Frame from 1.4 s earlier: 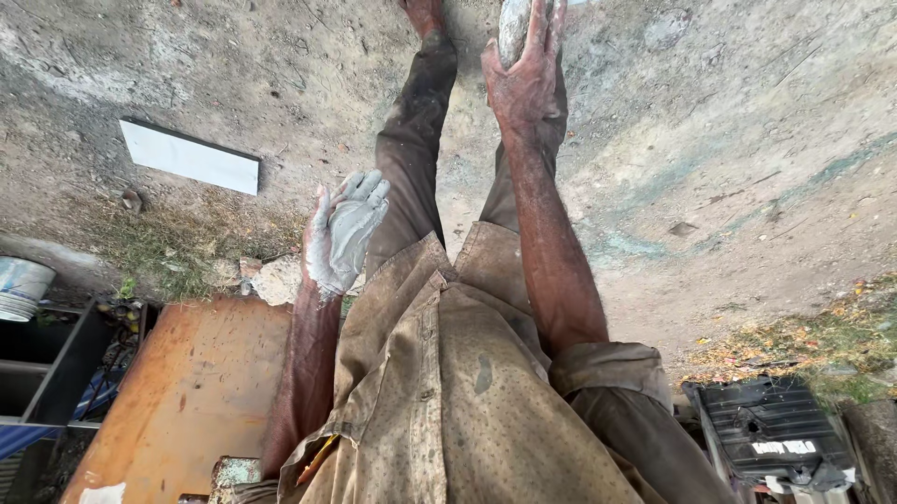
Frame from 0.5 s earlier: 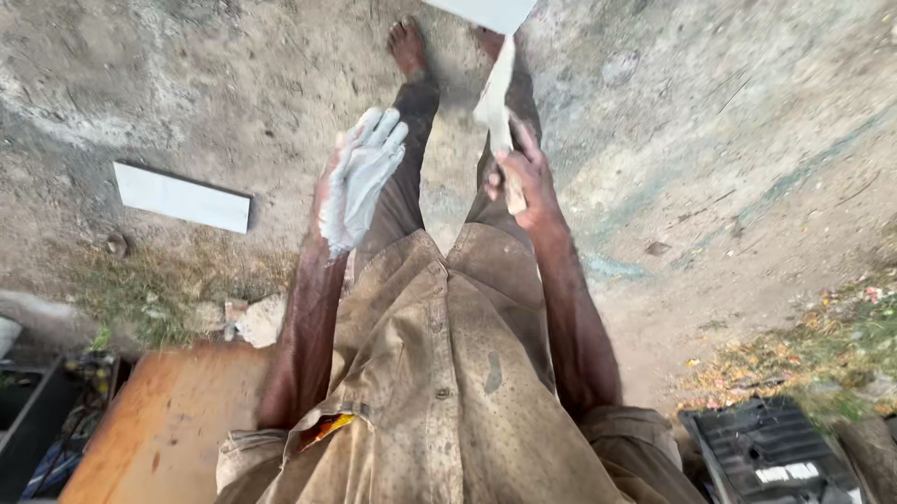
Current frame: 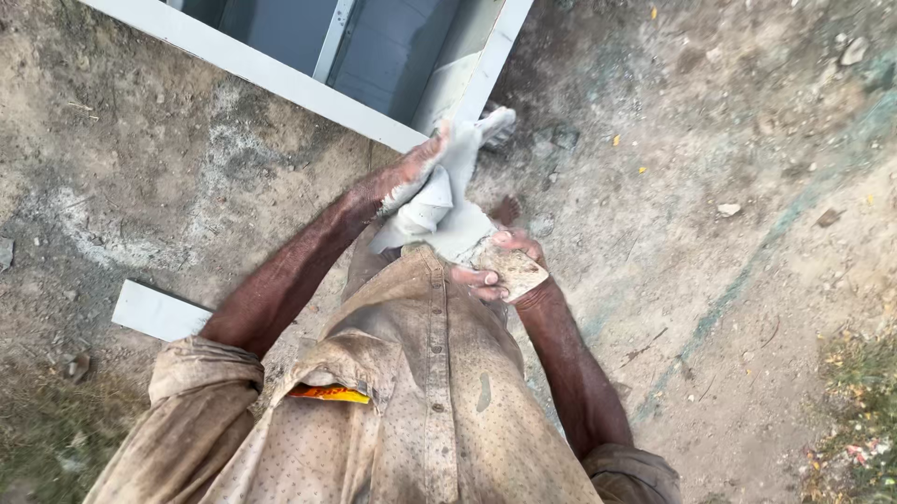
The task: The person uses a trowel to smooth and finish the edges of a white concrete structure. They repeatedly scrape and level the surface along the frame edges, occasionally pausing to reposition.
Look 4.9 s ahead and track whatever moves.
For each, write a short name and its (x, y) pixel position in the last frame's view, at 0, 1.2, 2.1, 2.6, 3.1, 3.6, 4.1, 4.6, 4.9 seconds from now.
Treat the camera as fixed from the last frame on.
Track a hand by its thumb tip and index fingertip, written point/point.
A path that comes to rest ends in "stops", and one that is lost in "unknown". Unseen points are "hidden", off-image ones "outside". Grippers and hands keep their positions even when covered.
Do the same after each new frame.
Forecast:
T-shaped putty scraper (trowel): (474, 238) outside outside outside outside outside outside outside outside
left hand: (450, 150)/(468, 138) outside outside outside outside outside outside outside outside
right hand: (499, 240)/(453, 210) outside outside outside outside outside outside outside outside

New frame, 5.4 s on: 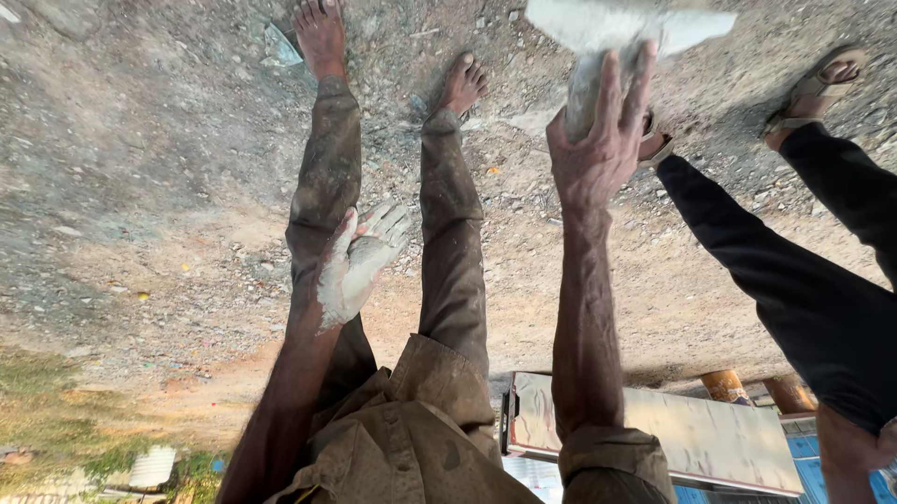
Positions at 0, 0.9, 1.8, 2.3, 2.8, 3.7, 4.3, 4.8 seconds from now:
T-shaped putty scraper (trowel): (612, 42) (650, 11) outside outside outside outside (642, 24) (646, 10)
left hand: (348, 217)/(392, 209) (357, 206)/(401, 197) (355, 199)/(400, 191) (357, 205)/(399, 198) (360, 199)/(405, 190) (351, 195)/(396, 188) (352, 196)/(398, 188) (356, 191)/(403, 183)
right hand: (587, 103)/(620, 44) (608, 101)/(654, 44) (614, 69)/outside (613, 56)/outside (586, 87)/(641, 27) (628, 87)/(687, 21) (606, 114)/(651, 46) (623, 74)/outside

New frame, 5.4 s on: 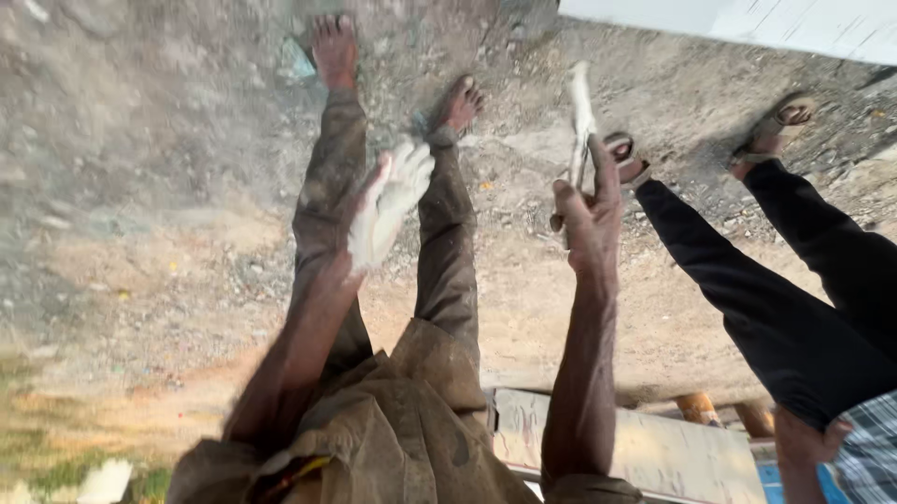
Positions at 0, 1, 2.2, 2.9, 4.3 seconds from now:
T-shaped putty scraper (trowel): (582, 137) (754, 62) (498, 229) (652, 54) (690, 49)
left hand: (378, 161)/(413, 147) (389, 152)/(452, 129) (532, 103)/(568, 125) (419, 172)/(437, 173) (417, 169)/(441, 168)
right hand: (558, 185)/(596, 141) (766, 137)/(775, 66) (512, 295)/(521, 255) (623, 113)/(660, 68) (673, 96)/(735, 49)

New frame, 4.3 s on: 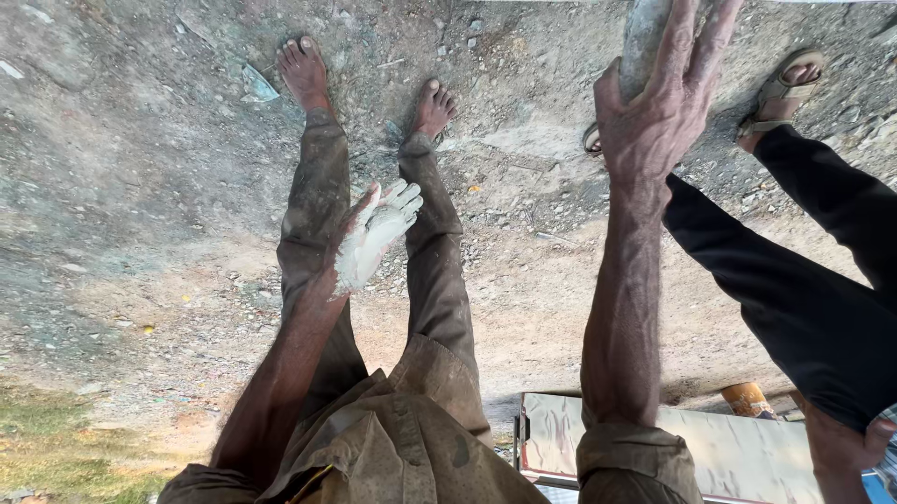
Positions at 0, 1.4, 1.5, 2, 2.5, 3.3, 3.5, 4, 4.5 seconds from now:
T-shaped putty scraper (trowel): (645, 25) (727, 74) (755, 37) (730, 46) (751, 51) (712, 55) (718, 88) (719, 41) (725, 111)
left hand: (370, 189)/(403, 183) (395, 164)/(429, 163) (407, 166)/(437, 166) (465, 152)/(492, 149) (448, 154)/(472, 146) (451, 158)/(475, 154) (461, 161)/(486, 159) (448, 156)/(469, 150) (455, 156)/(479, 150)
right hand: (637, 79)/(689, 19) (672, 147)/(732, 100) (714, 105)/(776, 65) (686, 133)/(740, 77) (695, 131)/(759, 77) (689, 112)/(747, 45) (677, 135)/(733, 89) (693, 98)/(772, 16) (699, 153)/(734, 122)

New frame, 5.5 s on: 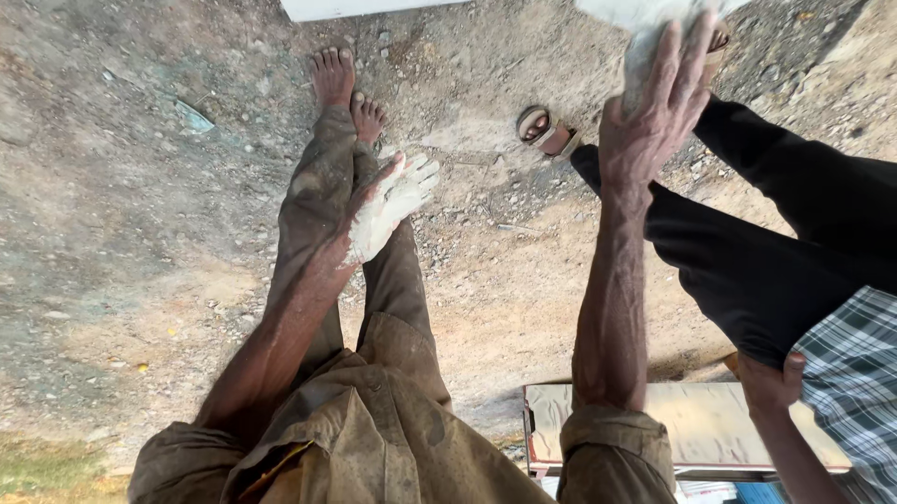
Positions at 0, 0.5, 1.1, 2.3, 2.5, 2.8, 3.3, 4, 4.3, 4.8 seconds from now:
T-shaped putty scraper (trowel): (656, 20) outside (674, 52) outside outside outside (704, 58) (737, 14) (723, 8) outside
left hand: (397, 162)/(427, 160) (405, 148)/(436, 150) (437, 149)/(463, 152) (425, 145)/(455, 147) (418, 149)/(447, 149) (412, 147)/(441, 147) (431, 138)/(457, 141) (471, 147)/(489, 150) (475, 146)/(495, 148) (475, 142)/(499, 141)
right hand: (649, 91)/(669, 32) (678, 66)/outside (658, 104)/(692, 55) (659, 85)/(703, 11) (641, 65)/outside (645, 56)/outside (682, 117)/(714, 75) (710, 79)/(770, 35) (701, 87)/(746, 23) (739, 40)/outside

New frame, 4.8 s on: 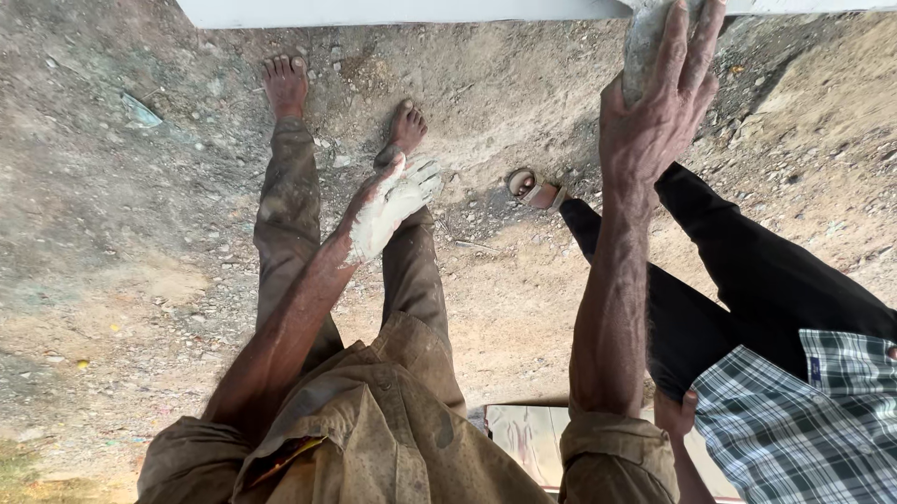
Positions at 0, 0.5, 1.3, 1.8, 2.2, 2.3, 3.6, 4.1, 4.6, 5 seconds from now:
T-shaped putty scraper (trowel): (653, 22) (610, 98) (630, 36) (583, 206) (511, 209) (573, 174) (396, 160) (489, 227) (748, 53) (682, 70)
left hand: (397, 160)/(428, 161) (403, 163)/(431, 165) (400, 161)/(430, 161) (404, 120)/(483, 132) (410, 123)/(497, 81) (411, 109)/(513, 68) (172, 202)/(207, 167) (450, 75)/(529, 91) (443, 158)/(463, 145) (415, 192)/(446, 185)
right hand: (640, 89)/(683, 20) (611, 136)/(625, 97) (620, 108)/(658, 39) (601, 264)/(553, 217) (525, 254)/(519, 216) (589, 216)/(592, 175) (462, 225)/(374, 211) (516, 298)/(513, 237) (694, 133)/(769, 87) (652, 121)/(699, 73)

